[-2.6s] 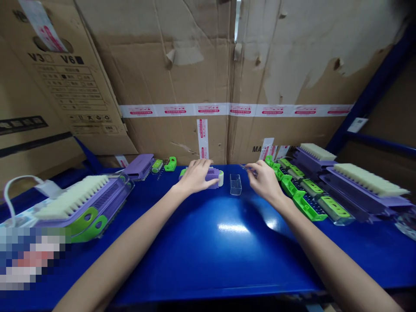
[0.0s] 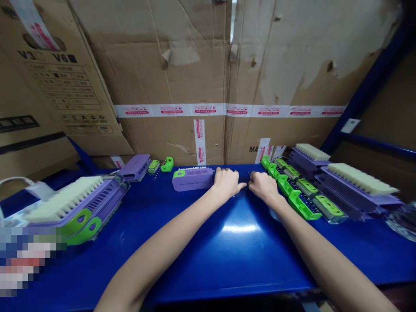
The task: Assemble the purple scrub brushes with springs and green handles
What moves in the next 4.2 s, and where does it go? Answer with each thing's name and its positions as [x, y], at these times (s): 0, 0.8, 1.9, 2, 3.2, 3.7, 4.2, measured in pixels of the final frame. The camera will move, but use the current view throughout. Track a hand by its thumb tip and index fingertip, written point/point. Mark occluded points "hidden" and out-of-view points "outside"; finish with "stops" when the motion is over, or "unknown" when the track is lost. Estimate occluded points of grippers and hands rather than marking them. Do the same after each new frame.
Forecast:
purple scrub brush: [194, 179] [194, 179] [194, 179] [194, 179] [222, 185] [229, 172] [226, 178]
green U-shaped handle: [179, 174] [179, 174] [179, 174] [179, 174] [185, 186] stops
metal coil spring: hidden hidden hidden hidden [198, 190] [195, 167] [203, 172]
left hand: [245, 183]/[234, 178] [154, 177]/[149, 173] [173, 172]/[166, 167] [192, 177]/[185, 167] [196, 198]/[197, 179] [187, 170]/[187, 171] [199, 175]/[200, 171]
right hand: [252, 181]/[251, 181] [252, 182]/[251, 180] [243, 176]/[244, 175] [234, 176]/[234, 174] [231, 197]/[228, 167] [234, 182]/[239, 158] [231, 168]/[228, 162]

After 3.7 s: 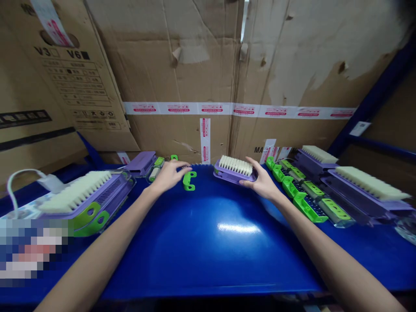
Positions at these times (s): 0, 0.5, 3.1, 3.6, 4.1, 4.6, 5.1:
green U-shaped handle: [189, 181] [189, 181] [189, 181] [189, 181] [189, 181] [187, 174] [170, 173]
flat green plate with holes: hidden [237, 161] [156, 169] stops
metal coil spring: [200, 165] [208, 170] [197, 187] stops
left hand: [192, 168]/[192, 169] [205, 173]/[206, 170] [153, 175]/[153, 173] [156, 175]/[155, 174] [168, 178]/[176, 170] [188, 182]/[183, 179] [168, 178]/[167, 179]
right hand: [239, 181]/[245, 157] [238, 167]/[234, 161] unknown

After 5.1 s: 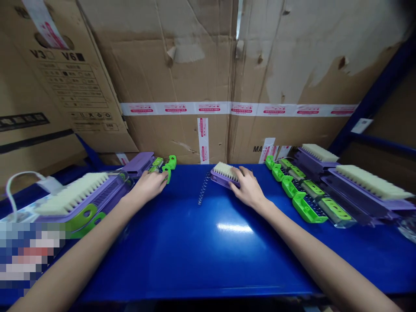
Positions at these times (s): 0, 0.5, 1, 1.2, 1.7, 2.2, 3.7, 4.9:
purple scrub brush: [226, 176] [228, 174] [212, 182] [182, 158] [158, 156] [137, 155] [206, 184] [135, 151]
left hand: [166, 179]/[165, 180] [175, 177]/[175, 170] [206, 191]/[218, 168] [186, 169]/[184, 145] unknown
right hand: [231, 182]/[232, 170] [232, 182]/[238, 162] [218, 194]/[219, 168] [222, 188]/[227, 160] [229, 187]/[227, 164] [228, 188]/[225, 167] [231, 196]/[218, 184] [232, 194]/[224, 180]

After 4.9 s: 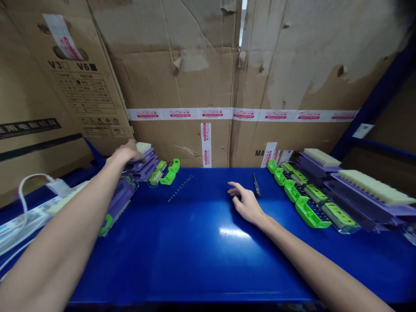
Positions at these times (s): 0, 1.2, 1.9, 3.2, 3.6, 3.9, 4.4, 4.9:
purple scrub brush: [68, 202] [68, 202] [68, 202] [114, 178] [211, 190] [197, 183] [203, 188] [205, 185]
small dark screwdriver: [256, 185] [256, 185] [256, 185] [256, 185] [256, 185] [254, 183] [250, 180] [247, 176]
metal coil spring: [180, 189] [168, 163] [169, 164] [170, 166] hidden hidden hidden hidden
clear plastic cap: hidden hidden hidden [142, 163] [230, 194] [235, 185] [240, 189] [240, 189]
small white and green brush insert: hidden hidden hidden [138, 162] [229, 193] [218, 183] [223, 185] [223, 179]
green U-shaped handle: [89, 219] [89, 219] [89, 219] [96, 211] hidden hidden hidden [188, 179]
left hand: [150, 160]/[136, 143] [167, 168]/[162, 165] [166, 168]/[163, 169] [127, 179]/[100, 155] [201, 199]/[214, 172] [194, 195]/[203, 172] [209, 201]/[208, 181] [223, 181]/[221, 170]
right hand: [235, 197]/[226, 184] [235, 197]/[226, 184] [235, 198]/[226, 184] [234, 192]/[230, 178] [227, 205]/[226, 173] [231, 194]/[236, 174] [244, 183]/[252, 175] [251, 177]/[244, 174]

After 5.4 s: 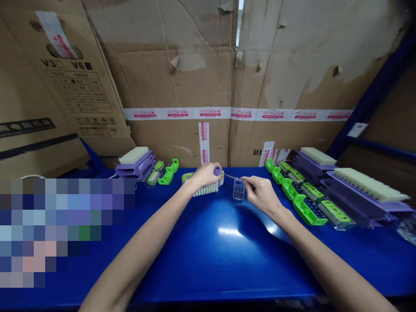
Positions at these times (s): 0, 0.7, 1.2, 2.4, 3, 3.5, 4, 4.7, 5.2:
purple scrub brush: [203, 183] [202, 183] [199, 183] [199, 183] [199, 183] [199, 183] [221, 189] [228, 186] [227, 185]
small dark screwdriver: [239, 179] [233, 188] [250, 182] [252, 181] [252, 181] hidden hidden hidden hidden
clear plastic cap: [239, 190] [239, 190] [239, 190] [192, 218] [148, 187] [142, 194] stops
small white and green brush insert: [221, 178] [220, 176] [224, 167] [190, 217] [145, 185] [144, 191] stops
green U-shaped handle: [187, 178] [186, 177] [185, 176] [185, 176] [185, 176] [185, 176] [206, 201] [187, 183] [184, 188]
left hand: [222, 175]/[222, 171] [222, 175]/[224, 170] [227, 162]/[229, 160] [189, 230]/[190, 217] [153, 192]/[144, 189] [197, 180]/[191, 172] [214, 202]/[214, 176] [200, 189]/[199, 178] [200, 180]/[196, 179]
right hand: [245, 182]/[238, 183] [236, 192]/[236, 194] [254, 184]/[254, 182] [254, 186]/[253, 176] [253, 186]/[254, 177] [241, 180]/[243, 171] [228, 201]/[226, 174] [235, 193]/[239, 167] [234, 192]/[239, 167]

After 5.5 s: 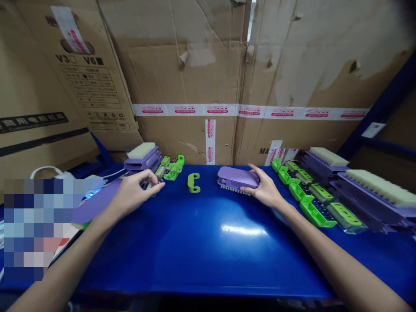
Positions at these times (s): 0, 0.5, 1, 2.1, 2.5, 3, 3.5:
metal coil spring: [166, 180] [165, 199] [211, 193] [215, 219] stops
flat green plate with holes: [173, 166] [182, 190] [234, 200] [237, 183] [217, 189] [182, 185] [153, 181]
left hand: [164, 183]/[155, 186] [155, 208]/[146, 211] [200, 195]/[196, 195] [224, 193]/[221, 177] [212, 190]/[216, 189] [164, 182]/[163, 185] [172, 179]/[172, 183]
right hand: [241, 187]/[248, 164] [241, 185]/[248, 165] [225, 188]/[221, 180] [235, 182]/[237, 166] [220, 203]/[221, 177] [220, 208]/[213, 199] [220, 207]/[214, 197]

